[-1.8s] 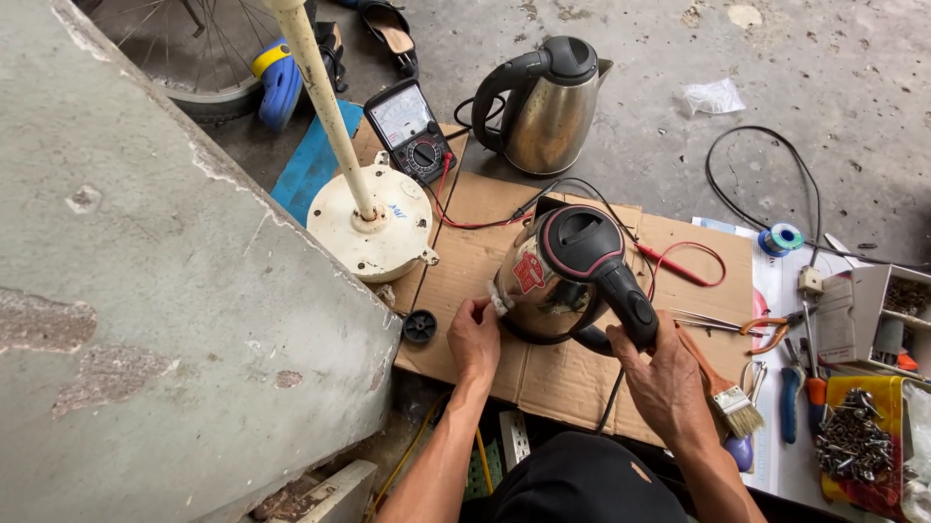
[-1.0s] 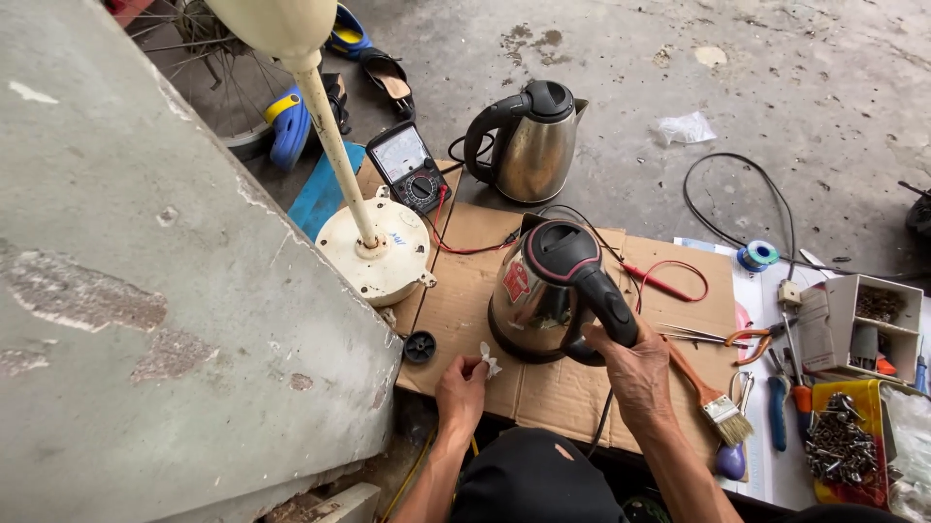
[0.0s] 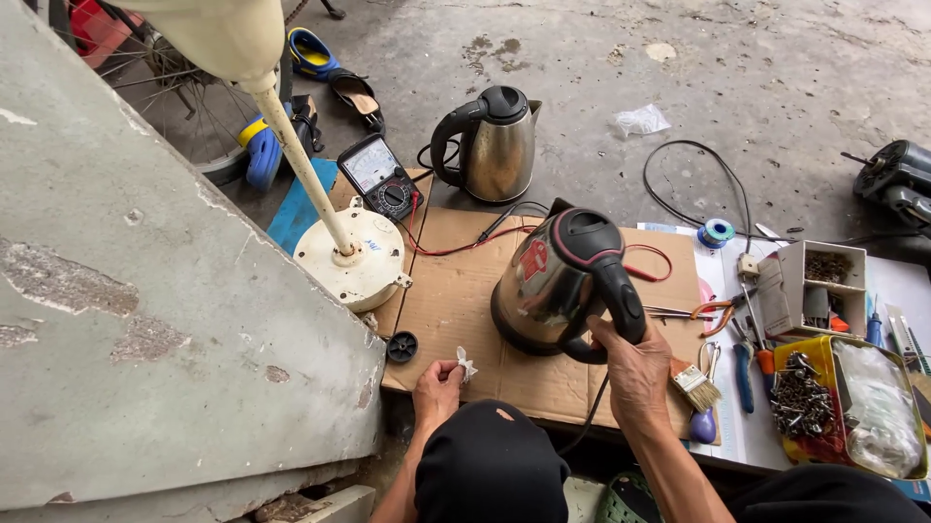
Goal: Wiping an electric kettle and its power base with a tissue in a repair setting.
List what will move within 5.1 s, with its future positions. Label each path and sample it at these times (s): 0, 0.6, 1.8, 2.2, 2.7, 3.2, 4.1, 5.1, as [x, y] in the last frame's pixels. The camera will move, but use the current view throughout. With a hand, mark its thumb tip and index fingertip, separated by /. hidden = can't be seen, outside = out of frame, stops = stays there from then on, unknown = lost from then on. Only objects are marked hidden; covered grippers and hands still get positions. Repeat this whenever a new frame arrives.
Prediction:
steel kettle with red sticker and pink-rimmed lid: [561, 283] [560, 296] [557, 303] [544, 306] [537, 295] [556, 295] [648, 273] [722, 295]
crumpled white tissue: [465, 363] [465, 367] [453, 368] [449, 341] [490, 261] [501, 375] hidden [574, 360]
round black kettle power base: [524, 343] [522, 356] [526, 367] [515, 368] [517, 350] [521, 352] [531, 334] [525, 344]
left hand: [462, 368]/[462, 369] [462, 375]/[462, 374] [450, 372]/[452, 368] [440, 348]/[446, 332] [466, 268]/[473, 241] [492, 377]/[501, 377] [492, 352]/[493, 351] [561, 368]/[548, 350]
right hand: [597, 325]/[611, 338] [597, 332]/[611, 342] [595, 335]/[604, 338] [574, 332]/[579, 322] [557, 323]/[565, 328] [589, 329]/[600, 336] [690, 331]/[710, 342] [767, 358]/[789, 371]

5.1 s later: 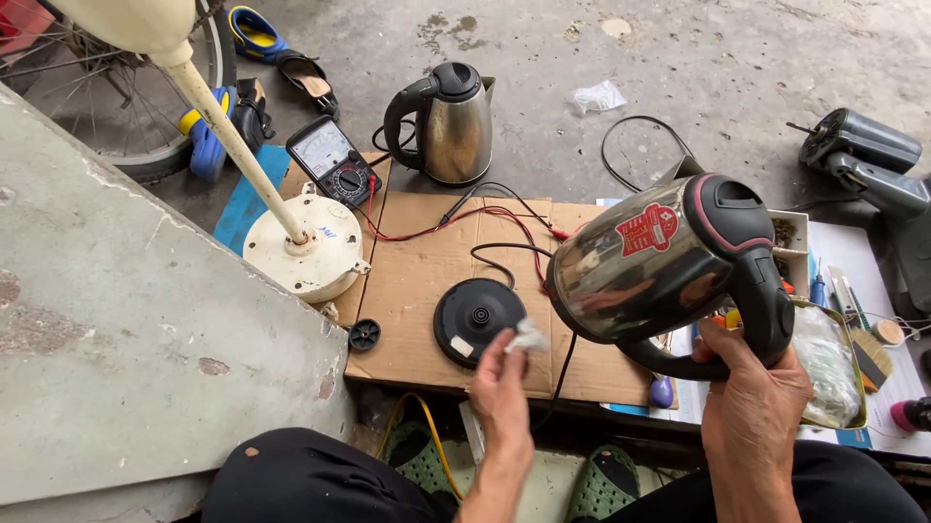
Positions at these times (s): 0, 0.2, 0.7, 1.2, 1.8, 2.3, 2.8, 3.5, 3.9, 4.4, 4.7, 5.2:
steel kettle with red sticker and pink-rimmed lid: [662, 264] [650, 267] [627, 280] [615, 291] [631, 301] [633, 306] [635, 305] [638, 285] [641, 277] [626, 287] [618, 297] [633, 279]
crumpled white tissue: [528, 338] [547, 336] [526, 346] [500, 325] [508, 305] [513, 291] hidden hidden [590, 382] [526, 369] [504, 373] [476, 377]
left hand: [515, 347]/[503, 330] [535, 343]/[529, 330] [523, 340]/[519, 323] [500, 320]/[499, 305] [501, 302]/[515, 298] [547, 304]/[563, 267] [597, 334]/[573, 263] [615, 338]/[599, 326] [589, 369]/[595, 364] [524, 342]/[527, 333] [537, 331]/[541, 310] [460, 375]/[463, 364]
right hand: [704, 323]/[724, 334] [696, 330]/[713, 344] [676, 349]/[693, 359] [675, 363]/[690, 377] [695, 380]/[714, 400] [700, 391]/[716, 410] [705, 394]/[720, 424] [699, 376]/[712, 407] [698, 358]/[712, 383] [686, 359]/[701, 379] [682, 369]/[699, 391] [667, 331]/[684, 338]

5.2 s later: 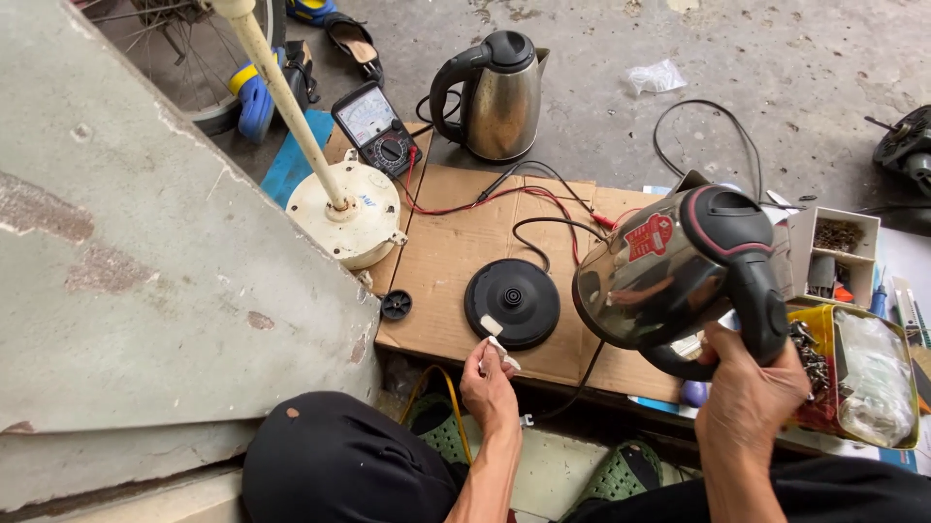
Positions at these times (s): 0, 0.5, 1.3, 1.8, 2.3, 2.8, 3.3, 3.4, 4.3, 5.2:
steel kettle with red sticker and pink-rimmed lid: [676, 269] [660, 180] [605, 136] stops
crumpled white tissue: [502, 354] [543, 347] [539, 338] [549, 310] [548, 312] [523, 334] [484, 323] [478, 321] [472, 313] [499, 260]
left hand: [486, 350]/[490, 340] [537, 346]/[541, 342] [534, 336]/[534, 333] [536, 301]/[547, 299] [481, 292]/[482, 260] [506, 344]/[463, 282] [496, 349]/[463, 288] [494, 346]/[462, 287] [500, 343]/[459, 292] [509, 334]/[450, 280]
right hand: [709, 325]/[728, 333] [702, 230]/[718, 238] [623, 156]/[639, 153] [552, 330]/[549, 306] [549, 323]/[547, 308] [528, 337]/[523, 332] [487, 329]/[484, 330] [480, 322]/[477, 324] [477, 314]/[475, 307] [501, 268]/[507, 268]

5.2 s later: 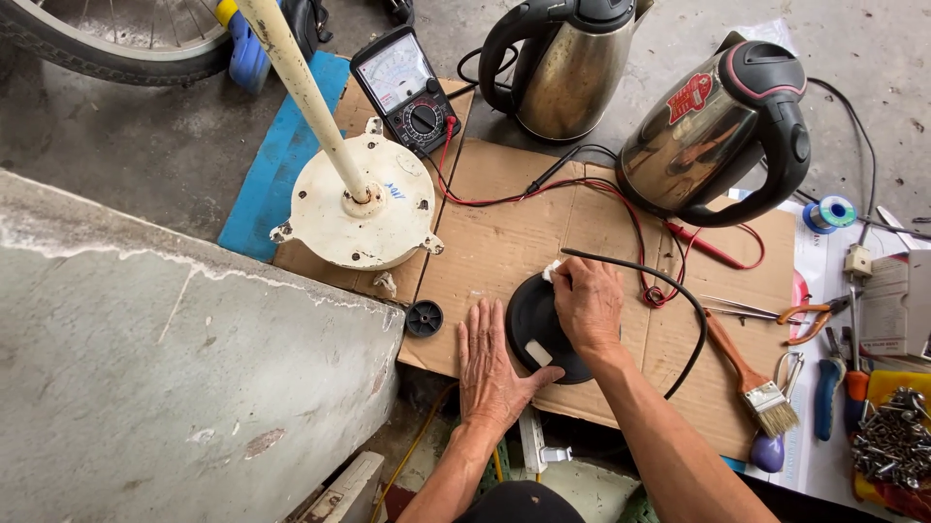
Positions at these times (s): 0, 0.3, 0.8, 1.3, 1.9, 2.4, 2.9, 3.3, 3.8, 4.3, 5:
crumpled white tissue: [553, 270] [587, 279] [611, 308] [605, 301] [597, 292] [607, 326] [579, 336] [568, 292] [610, 309] [611, 362] [603, 294]
right hand: [553, 280]/[561, 282] [592, 286]/[598, 290] [611, 313]/[615, 301] [532, 302]/[528, 314] [603, 292]/[604, 302] [606, 327]/[609, 333] [583, 339]/[582, 342] [571, 292]/[565, 293] [612, 315]/[615, 321] [618, 363]/[612, 361] [611, 286]/[603, 289]

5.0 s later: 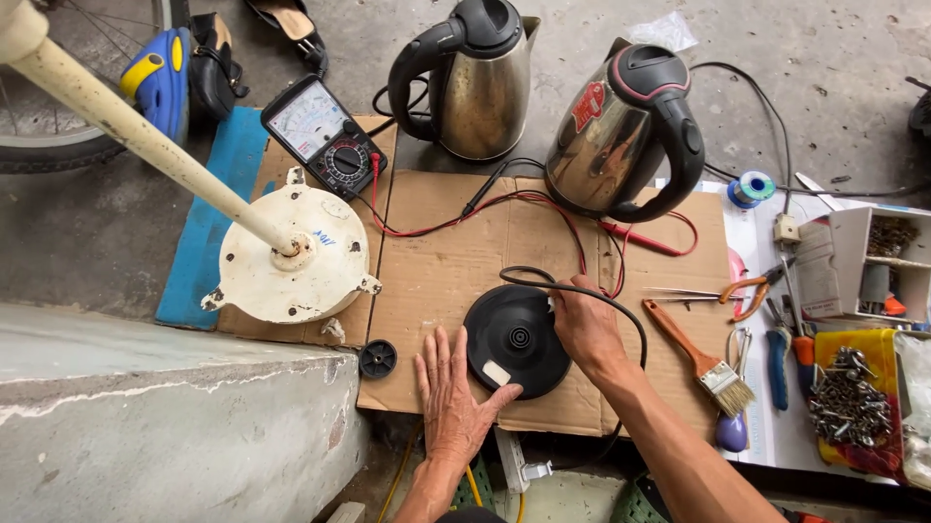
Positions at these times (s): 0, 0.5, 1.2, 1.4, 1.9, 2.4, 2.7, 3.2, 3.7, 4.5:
crumpled white tissue: [551, 302] hidden hidden hidden [507, 393] [584, 337] [589, 347] [558, 404] [562, 412] [555, 419]
left hand: [517, 385]/[459, 327] [520, 386]/[456, 328] [453, 392]/[421, 332] [484, 337]/[488, 303] [518, 346]/[524, 326] [516, 355]/[523, 328] [516, 359]/[524, 328] [524, 359]/[518, 325] [518, 377]/[524, 346] [552, 427]/[554, 390]
right hand: [557, 294]/[551, 297] [502, 279]/[494, 285] [485, 366]/[471, 363] [468, 377]/[457, 372] [517, 420]/[509, 419] [592, 339]/[587, 327] [598, 350]/[588, 333] [557, 409]/[558, 394] [573, 422]/[565, 397] [554, 429]/[543, 422]

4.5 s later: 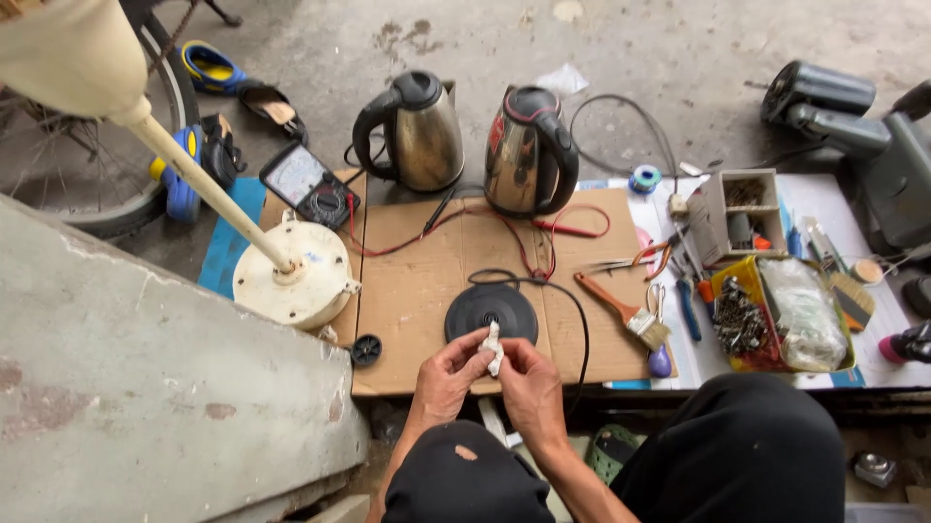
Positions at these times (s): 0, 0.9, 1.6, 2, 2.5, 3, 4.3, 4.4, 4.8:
steel kettle with red sticker and pink-rimmed lid: [528, 151] [523, 150] [682, 158] [700, 209] [682, 218] [651, 215] [614, 191] stops
crumpled white tissue: [492, 349] [448, 305] [572, 250] [561, 238] [549, 225] hidden [562, 300] [557, 294] [525, 274]
left hand: [489, 353]/[491, 332] [439, 305]/[439, 300] [557, 245]/[560, 238] [556, 252]/[557, 243] [548, 229]/[551, 228] [588, 249]/[591, 237] [555, 305]/[553, 297] [552, 294]/[551, 294] [515, 272]/[511, 272]
right hand: [491, 354]/[483, 352] [532, 142]/[549, 148] [776, 155]/[799, 212] [807, 213]/[834, 272] [789, 230]/[835, 291] [755, 229]/[800, 288] [673, 205]/[684, 237] [663, 207]/[683, 247] [635, 206]/[643, 234]

